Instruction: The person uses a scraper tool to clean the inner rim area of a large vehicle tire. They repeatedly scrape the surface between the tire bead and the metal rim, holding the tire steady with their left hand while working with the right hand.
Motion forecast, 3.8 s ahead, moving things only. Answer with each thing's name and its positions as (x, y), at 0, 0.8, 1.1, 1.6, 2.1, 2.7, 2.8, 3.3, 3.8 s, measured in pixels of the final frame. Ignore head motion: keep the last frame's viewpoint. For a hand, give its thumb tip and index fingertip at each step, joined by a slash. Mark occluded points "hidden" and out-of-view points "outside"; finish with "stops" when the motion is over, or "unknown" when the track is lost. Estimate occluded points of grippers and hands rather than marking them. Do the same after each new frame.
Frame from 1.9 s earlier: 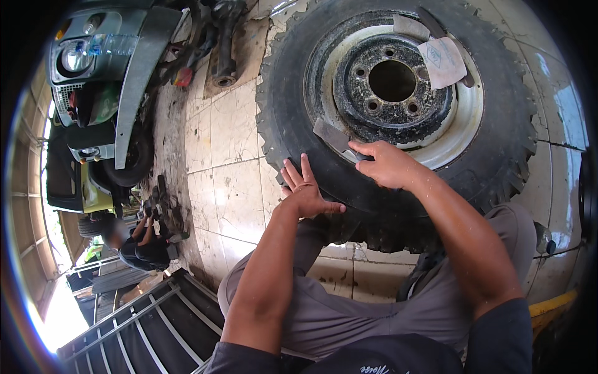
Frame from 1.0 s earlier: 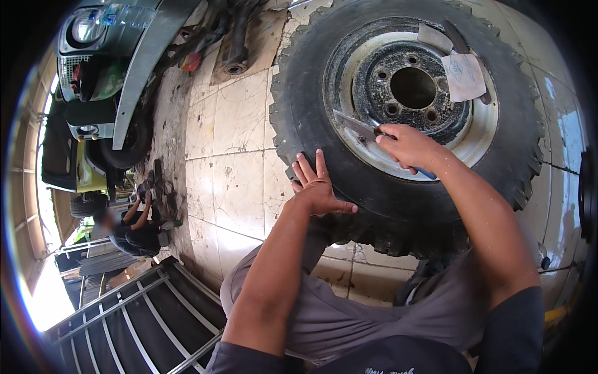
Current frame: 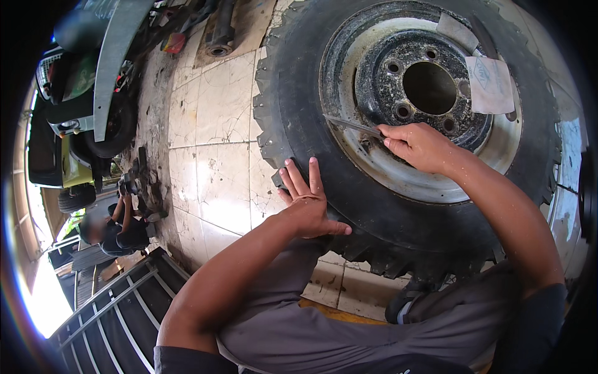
metal scraper with blue handle: (377, 134) (370, 132) (374, 136) (395, 155) (429, 214) (385, 170) (382, 162) (359, 105) (369, 133)
right hand: (390, 143)/(380, 130) (382, 140)/(376, 126) (382, 138)/(374, 125) (393, 170)/(397, 146) (425, 230)/(427, 217) (387, 199)/(390, 163) (383, 190)/(384, 155) (363, 127)/(361, 105) (382, 151)/(375, 129)

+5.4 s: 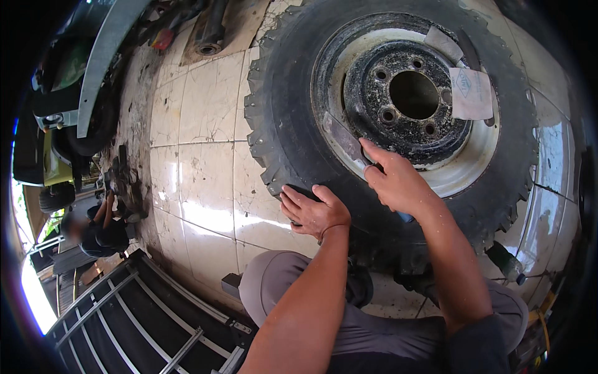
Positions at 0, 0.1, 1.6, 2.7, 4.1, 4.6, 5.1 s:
metal scraper with blue handle: (363, 158) (363, 158) (369, 151) (368, 159) (368, 163) (373, 150) (371, 150)

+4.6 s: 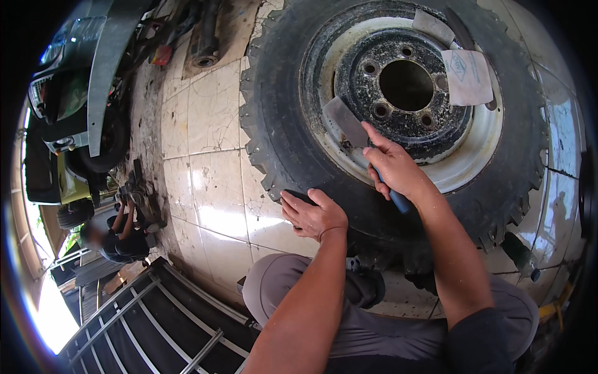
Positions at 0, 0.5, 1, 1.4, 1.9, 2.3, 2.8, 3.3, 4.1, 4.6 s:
metal scraper with blue handle: (366, 149) (365, 149) (360, 158) (367, 151) (371, 149) (366, 161) (368, 162) (368, 159) (370, 151) (362, 160)

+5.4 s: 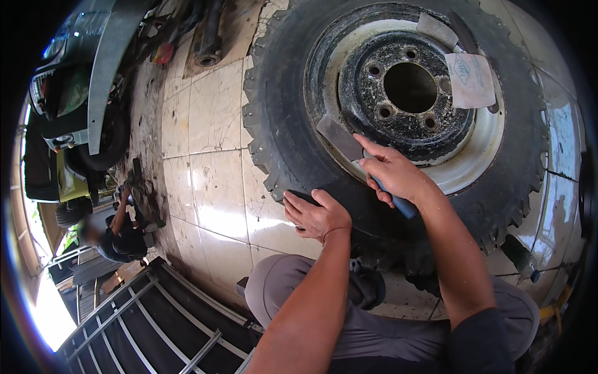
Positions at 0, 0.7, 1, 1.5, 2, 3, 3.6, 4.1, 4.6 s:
metal scraper with blue handle: (363, 160) (358, 145) (358, 143) (364, 159) (349, 149) (357, 158) (360, 161) (350, 151) (351, 146)
right hand: (366, 162)/(360, 136) (366, 155)/(360, 134) (365, 156)/(364, 140) (364, 161)/(360, 144) (354, 158)/(352, 142) (362, 174)/(353, 148) (364, 175)/(353, 151) (359, 172)/(349, 145) (357, 170)/(350, 143)

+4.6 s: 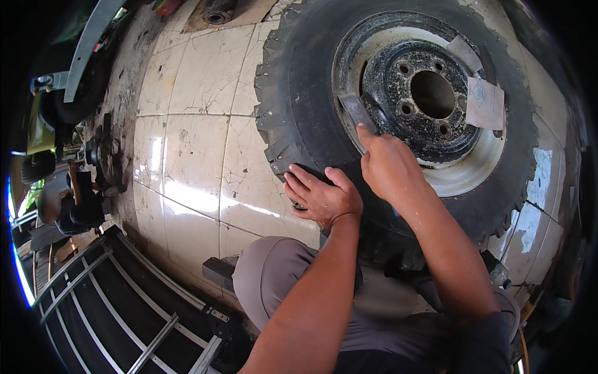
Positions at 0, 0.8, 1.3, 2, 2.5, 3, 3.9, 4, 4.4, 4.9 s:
metal scraper with blue handle: (370, 133) (374, 133) (382, 130) (373, 134) (388, 145) (392, 119) (414, 145) (419, 148) (457, 172) (392, 170)
right hand: (373, 157)/(368, 129) (379, 143)/(376, 134) (388, 148)/(381, 125) (377, 148)/(372, 125) (396, 164)/(389, 140) (390, 129)/(393, 111) (412, 165)/(412, 142) (416, 175)/(417, 151) (461, 199)/(461, 162) (393, 200)/(401, 168)

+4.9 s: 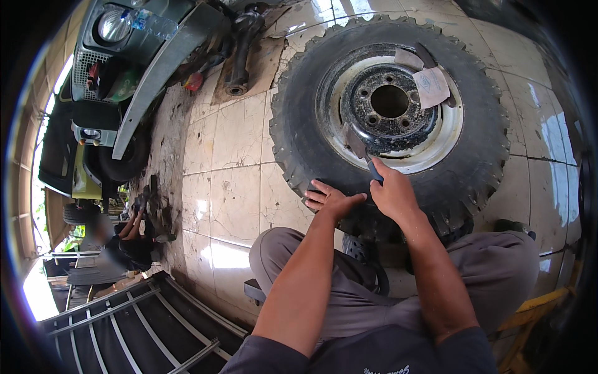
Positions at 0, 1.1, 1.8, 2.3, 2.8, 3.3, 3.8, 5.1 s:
right hand: (375, 182)/(377, 159) (373, 183)/(365, 161) (374, 184)/(364, 161) (378, 187)/(368, 164) (376, 188)/(365, 164) (375, 185)/(366, 162) (376, 186)/(370, 162) (367, 174)/(373, 159)

